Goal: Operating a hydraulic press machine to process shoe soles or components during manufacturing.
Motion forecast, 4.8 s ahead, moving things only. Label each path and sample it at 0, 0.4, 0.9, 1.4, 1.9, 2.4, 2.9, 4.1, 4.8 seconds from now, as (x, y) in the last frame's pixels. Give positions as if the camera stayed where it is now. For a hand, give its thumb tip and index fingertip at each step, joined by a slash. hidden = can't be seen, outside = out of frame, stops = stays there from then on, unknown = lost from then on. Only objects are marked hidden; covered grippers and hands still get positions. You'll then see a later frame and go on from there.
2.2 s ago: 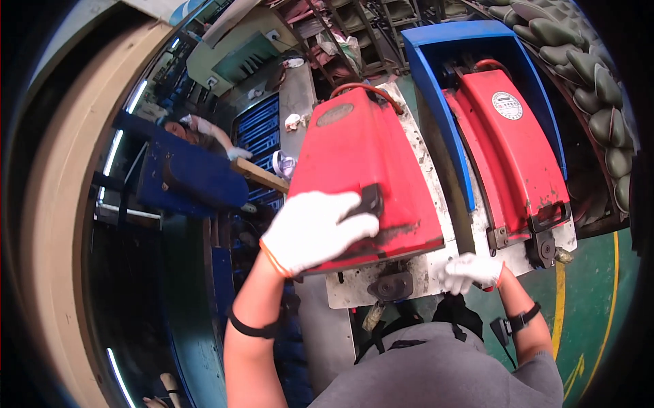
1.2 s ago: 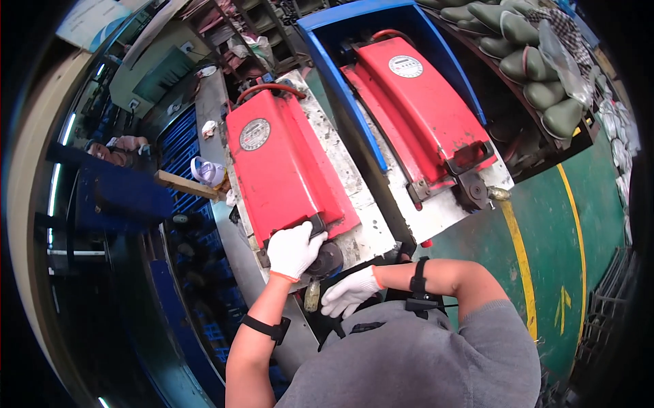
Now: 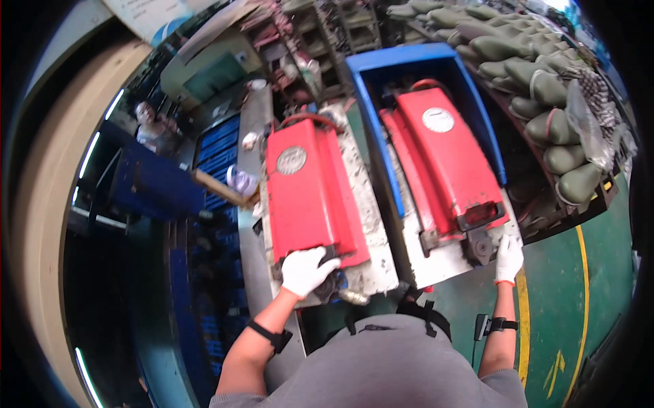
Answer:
red press lid with white round label: (446, 163) (446, 163) (446, 163) (461, 120) (445, 94) stops
press locking lever with taped handle: (508, 243) (505, 246) (473, 272) (473, 278) stops
black shoe on a last: hidden hidden hidden hidden (466, 191) (297, 260) (238, 330) (237, 366) hidden
left hand: (337, 262)/(321, 262) (391, 240)/(390, 226) (467, 245)/(487, 223) (500, 155)/(510, 124) (397, 191)/(387, 153) (293, 300)/(306, 270) (234, 333)/(234, 331) (231, 365)/(235, 366) (245, 365)/(240, 365)
right hand: (504, 238)/(504, 243) (502, 236)/(504, 240) (472, 281)/(483, 269) (450, 201)/(458, 185) (471, 177)/(466, 161) (333, 288)/(324, 254) (336, 295)/(324, 282) (359, 284)/(345, 278) (352, 285)/(340, 277)

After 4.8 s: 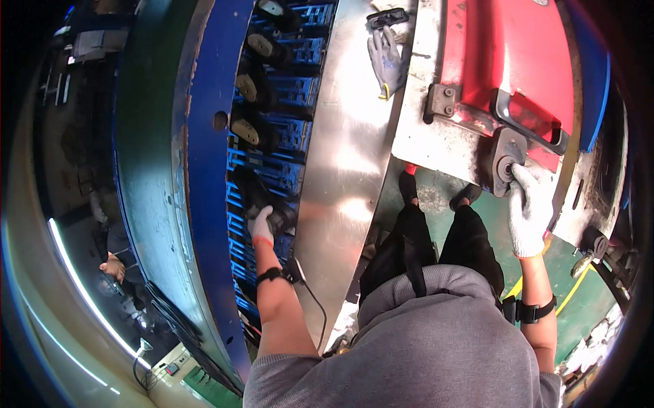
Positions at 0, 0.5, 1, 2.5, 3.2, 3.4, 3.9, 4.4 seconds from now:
red press lid with white round label: hidden hidden hidden (625, 147) (610, 136) (616, 142) (619, 146) (619, 146)
press locking lever with taped handle: (535, 217) (535, 217) (535, 217) (535, 217) (535, 217) (535, 217) (535, 217) (523, 206)
press locking lever with taped handle: (581, 265) (581, 265) hidden (587, 270) (596, 263) (593, 264) (599, 268) (599, 268)
black shoe on a last: (264, 199) (340, 171) (619, 174) hidden hidden hidden hidden hidden
left hand: (269, 207)/(260, 202) (329, 219)/(335, 182) (628, 218)/(600, 103) unknown
right hand: (518, 186)/(517, 169) (485, 223)/(488, 182) (622, 218)/(621, 177) (573, 255)/(563, 252) (591, 257)/(580, 246) (582, 264)/(571, 254) (529, 218)/(520, 212) (483, 194)/(487, 183)

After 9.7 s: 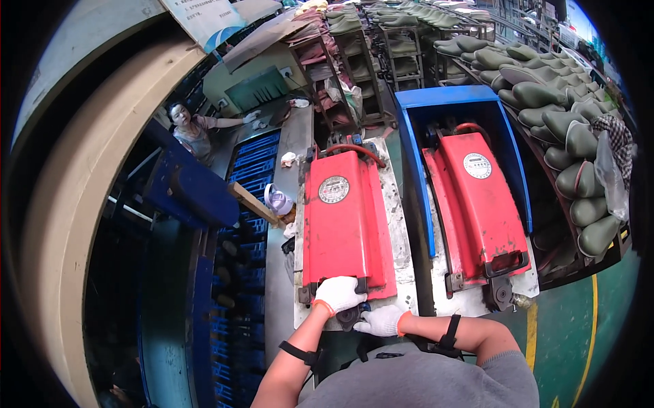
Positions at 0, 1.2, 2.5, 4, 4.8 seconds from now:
red press lid with grey round label: (344, 224) (344, 224) (333, 207) (315, 213) (315, 213)
press locking lever with taped handle: (368, 320) (368, 323) (334, 339) stops
black shoe on a last: hidden hidden hidden (253, 328) (228, 318)
left hand: (366, 296)/(352, 291) (368, 296)/(353, 291) (343, 251)/(330, 226) (257, 338)/(260, 323) (237, 324)/(229, 325)
right hand: (355, 327)/(366, 320) (362, 332)/(377, 329) (353, 280)/(351, 269) (312, 330)/(306, 312) (339, 309)/(341, 301)

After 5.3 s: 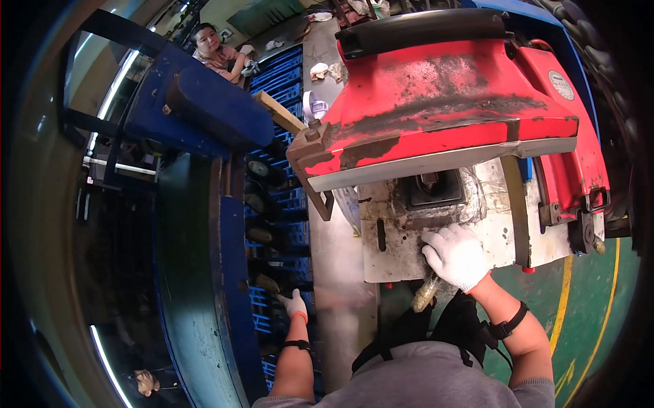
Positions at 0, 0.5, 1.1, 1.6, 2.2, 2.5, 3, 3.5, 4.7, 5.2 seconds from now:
red press lid with grey round label: (429, 102) (429, 102) (429, 102) (429, 102) (429, 102) (429, 102) (455, 100) (436, 138) (425, 135) (425, 135)
black shoe on a last: hidden hidden (281, 338) (296, 343) (416, 196) (398, 167) (413, 175) hidden hidden hidden
left hand: (296, 289)/(276, 294) (286, 324)/(272, 340) (268, 335)/(275, 337) (288, 351)/(297, 343) (399, 248)/(374, 219) (354, 233)/(292, 184) (472, 72)/(448, 36) (475, 218)/(453, 208) (477, 225)/(451, 216) (479, 203)/(453, 216)
right hand: (429, 248)/(430, 239) (433, 245)/(431, 236) (439, 245)/(436, 238) (432, 248)/(430, 240) (426, 208)/(432, 162) (409, 169)/(418, 136) (422, 174)/(433, 142) (454, 288)/(447, 278) (526, 235)/(523, 225) (594, 199)/(597, 195)

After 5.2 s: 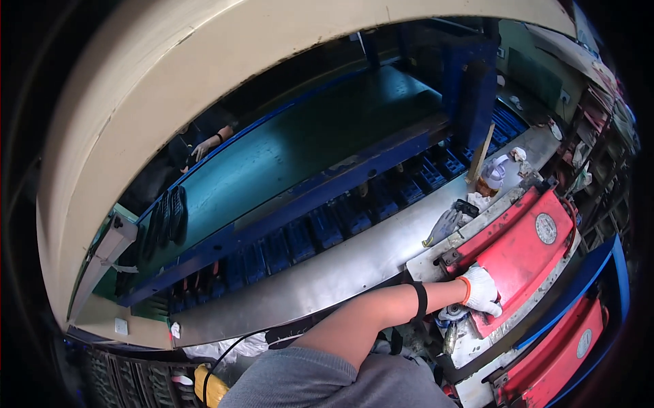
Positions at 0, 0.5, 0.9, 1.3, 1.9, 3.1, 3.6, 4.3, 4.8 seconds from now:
black shoe on a last: hidden hidden hidden hidden hidden hidden hidden (533, 367) (539, 385)
left hand: (496, 312)/(478, 301) (477, 303)/(482, 306) (483, 291)/(477, 289) (482, 304)/(473, 292) (486, 306)/(475, 293) (499, 291)/(500, 288) (489, 405)/(511, 404) unknown
right hand: outside outside outside outside outside outside outside (521, 377)/(546, 374) (542, 401)/(542, 383)

